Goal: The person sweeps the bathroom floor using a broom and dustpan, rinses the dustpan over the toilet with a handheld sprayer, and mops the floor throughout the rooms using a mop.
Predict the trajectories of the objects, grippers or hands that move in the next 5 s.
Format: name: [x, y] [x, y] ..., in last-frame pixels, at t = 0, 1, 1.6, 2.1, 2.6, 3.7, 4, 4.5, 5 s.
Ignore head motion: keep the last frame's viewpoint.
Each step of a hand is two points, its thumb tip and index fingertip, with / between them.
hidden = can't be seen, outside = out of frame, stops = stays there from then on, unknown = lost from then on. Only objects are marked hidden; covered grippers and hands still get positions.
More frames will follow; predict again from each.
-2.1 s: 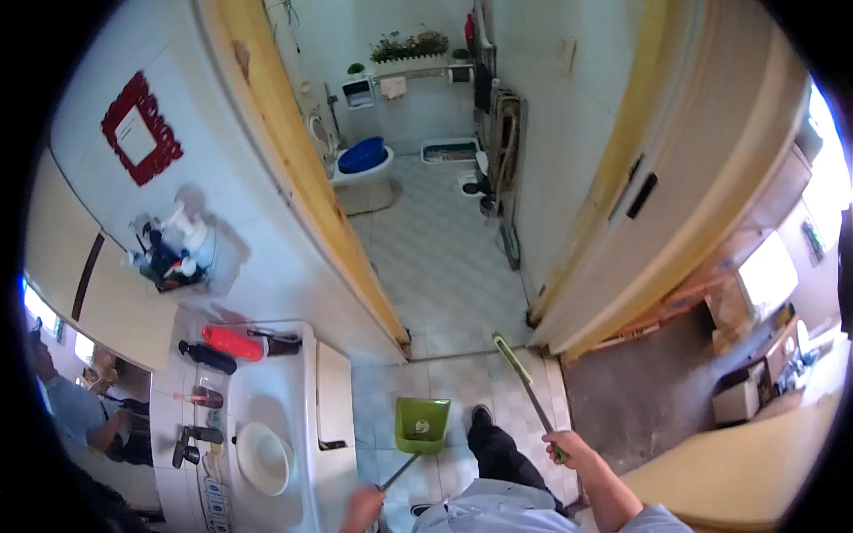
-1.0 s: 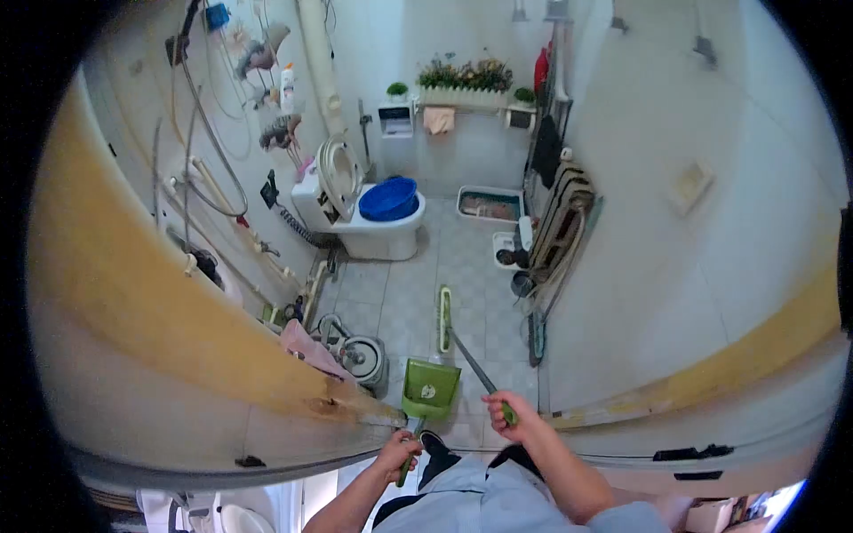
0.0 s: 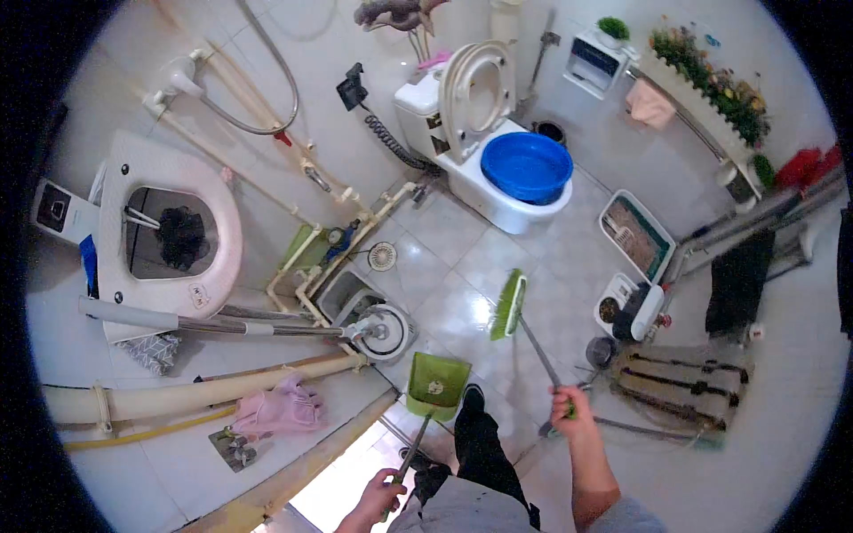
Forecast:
green broom: [524, 325] [540, 305] [623, 267] [587, 302] [574, 341] [517, 303] [474, 364] [421, 402] [503, 416]
green long-handled dustpan: [436, 388] [473, 373] [485, 360] [486, 374] [476, 389] [430, 433] [413, 445] [406, 475] [401, 490]
left hand: [405, 491]/[400, 476] [418, 465]/[417, 454] [415, 454]/[413, 442] [417, 460]/[417, 449] [413, 461]/[414, 453] [381, 521]/[377, 506] outside/[372, 521] outside outside/[366, 531]
right hand: [561, 389]/[553, 391] [600, 388]/[587, 386] [631, 333]/[628, 339] [570, 412]/[574, 411] [594, 461]/[596, 460] [543, 393]/[550, 396] [531, 457]/[538, 454] [497, 445]/[505, 441] [581, 457]/[586, 455]

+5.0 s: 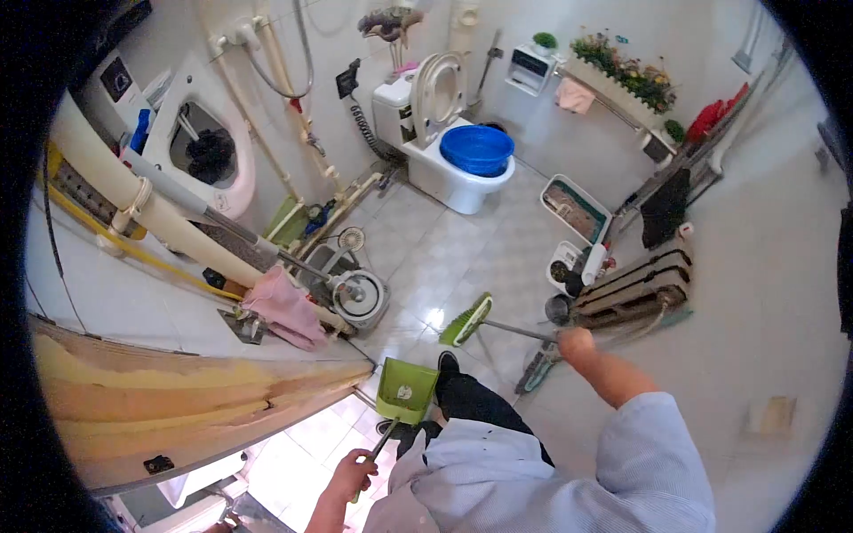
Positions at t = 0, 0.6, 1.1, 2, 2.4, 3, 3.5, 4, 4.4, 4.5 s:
green broom: [485, 322] [534, 262] [486, 331] [459, 342] [483, 285] [464, 341] [496, 291] [446, 374] [483, 296] [478, 297]
green long-handled dustpan: [405, 393] [432, 354] [450, 357] [434, 340] [431, 336] [438, 332] [429, 348] [404, 375] [389, 393] [390, 393]
left hand: [375, 468]/[373, 458] [405, 450]/[398, 440] [407, 422]/[403, 417] [415, 378]/[407, 380] [401, 384]/[396, 380] [400, 381]/[394, 378] [390, 401]/[384, 398] [378, 426]/[374, 423] [373, 454]/[368, 450] [375, 454]/[369, 449]
right hand: [565, 347]/[569, 347] [548, 318]/[556, 320] [537, 427]/[539, 426] [496, 414]/[502, 416] [551, 356]/[556, 359] [512, 421]/[515, 422] [531, 379]/[535, 376] [536, 410]/[540, 410] [513, 366]/[518, 366] [511, 370]/[516, 365]

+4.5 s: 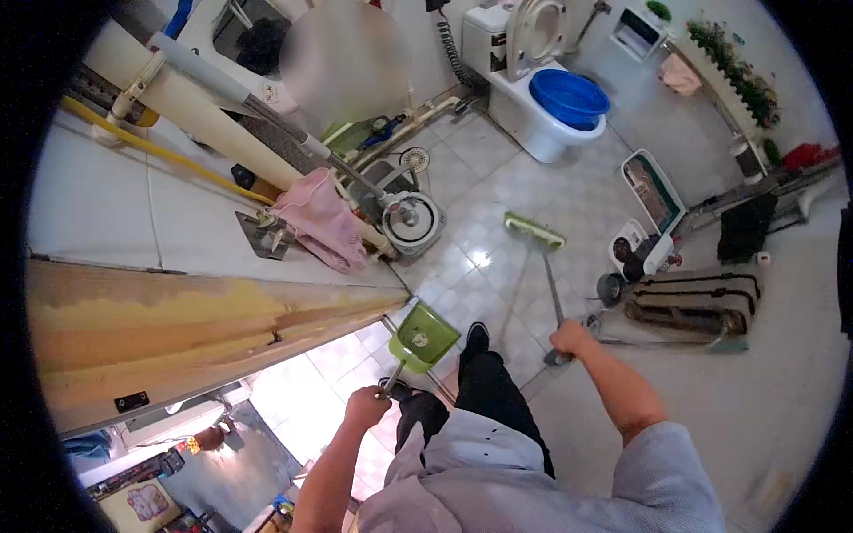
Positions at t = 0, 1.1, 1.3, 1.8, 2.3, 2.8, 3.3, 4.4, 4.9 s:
green broom: [545, 255] [334, 426] [303, 440] [263, 463] [227, 438] [220, 423] [217, 462] [245, 446] [264, 432]
green long-handled dustpan: [422, 337] [331, 436] [311, 449] [289, 502] [265, 499] [243, 473] [252, 470] outside outside
left hand: [388, 402]/[383, 394] [333, 508]/[331, 500] [326, 518]/[325, 510] outside/[327, 529] [296, 523]/[299, 520] [270, 509]/[274, 506] [281, 513]/[286, 512] outside outside
right hand: [558, 345]/[565, 342] [448, 432]/[458, 430] [400, 449]/[406, 447] [305, 471]/[308, 469] [249, 436]/[248, 436] [258, 443]/[263, 444] [220, 435]/[220, 432] [250, 432]/[247, 432] [266, 407]/[271, 406]

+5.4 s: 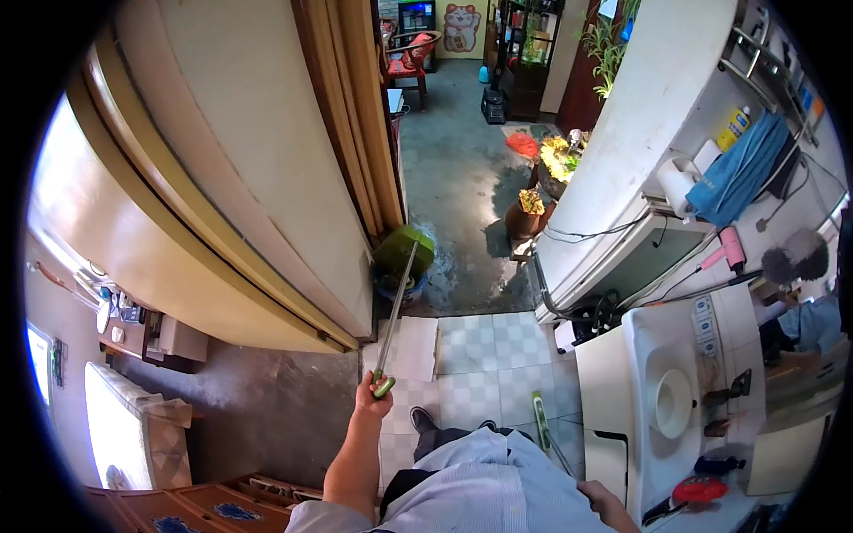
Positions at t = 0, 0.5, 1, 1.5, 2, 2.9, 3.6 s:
green broom: [546, 429] [549, 430] [580, 448] outside outside outside hidden
green long-handled dustpan: [404, 256] [485, 252] [583, 353] [569, 519] outside outside hidden
left hand: [368, 371]/[377, 375] [367, 396]/[369, 411] [439, 400]/[423, 394] [550, 463]/[546, 457] outside outside unknown
right hand: [574, 488]/[573, 492] [560, 489]/[560, 493] [558, 508]/[555, 513] outside outside unknown

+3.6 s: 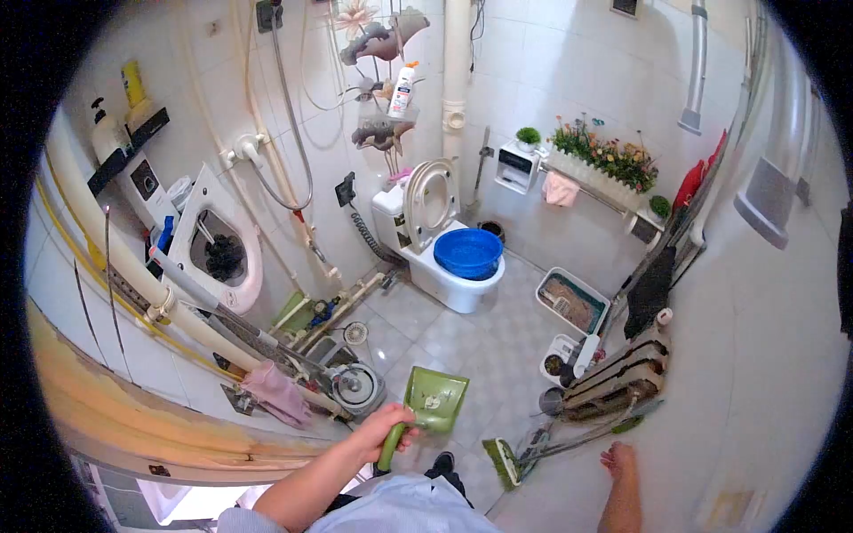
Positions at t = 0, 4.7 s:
green long-handled dustpan: [433, 402] [483, 156]
left hand: [411, 414]/[408, 415] [446, 131]/[445, 137]
right hand: [616, 443]/[613, 445] [486, 210]/[486, 209]

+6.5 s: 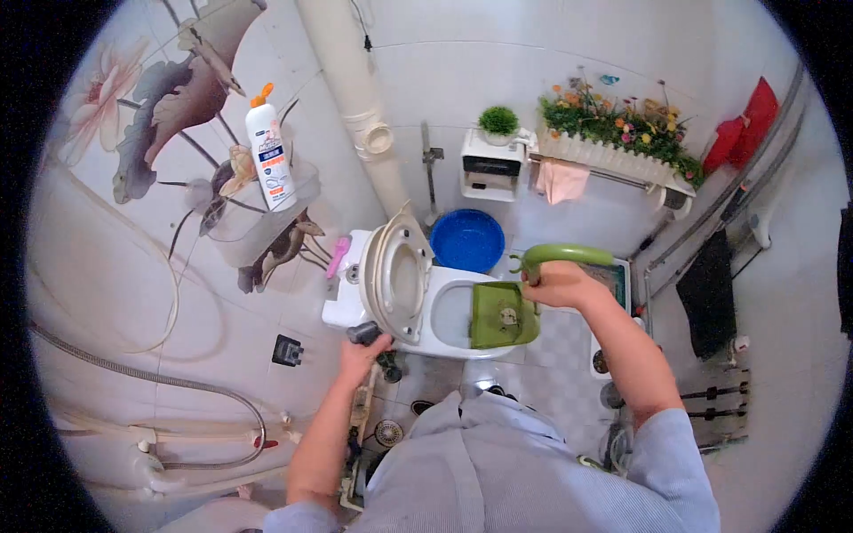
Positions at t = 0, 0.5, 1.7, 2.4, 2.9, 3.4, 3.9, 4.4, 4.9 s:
green long-handled dustpan: [505, 314] [501, 313] [502, 306] [489, 301] stops
black handheld sprayer with coiled hose: [363, 333] [390, 330] [423, 332] [446, 328] [436, 319] [438, 322] [438, 325] [426, 319] [429, 322]
left hand: [393, 337]/[386, 338] [412, 334]/[406, 337] [432, 345]/[426, 340] [447, 336]/[438, 334] [432, 328]/[423, 329] [441, 326]/[432, 325] [442, 330]/[433, 329] [430, 325]/[419, 325] [431, 329]/[422, 330]
right hand: [528, 290]/[529, 283] [523, 289]/[523, 279] [511, 310]/[503, 295] [506, 308]/[502, 298] [493, 307]/[489, 298] [499, 307]/[497, 297] [497, 308]/[496, 301] [504, 309]/[500, 302] [522, 317]/[520, 308]

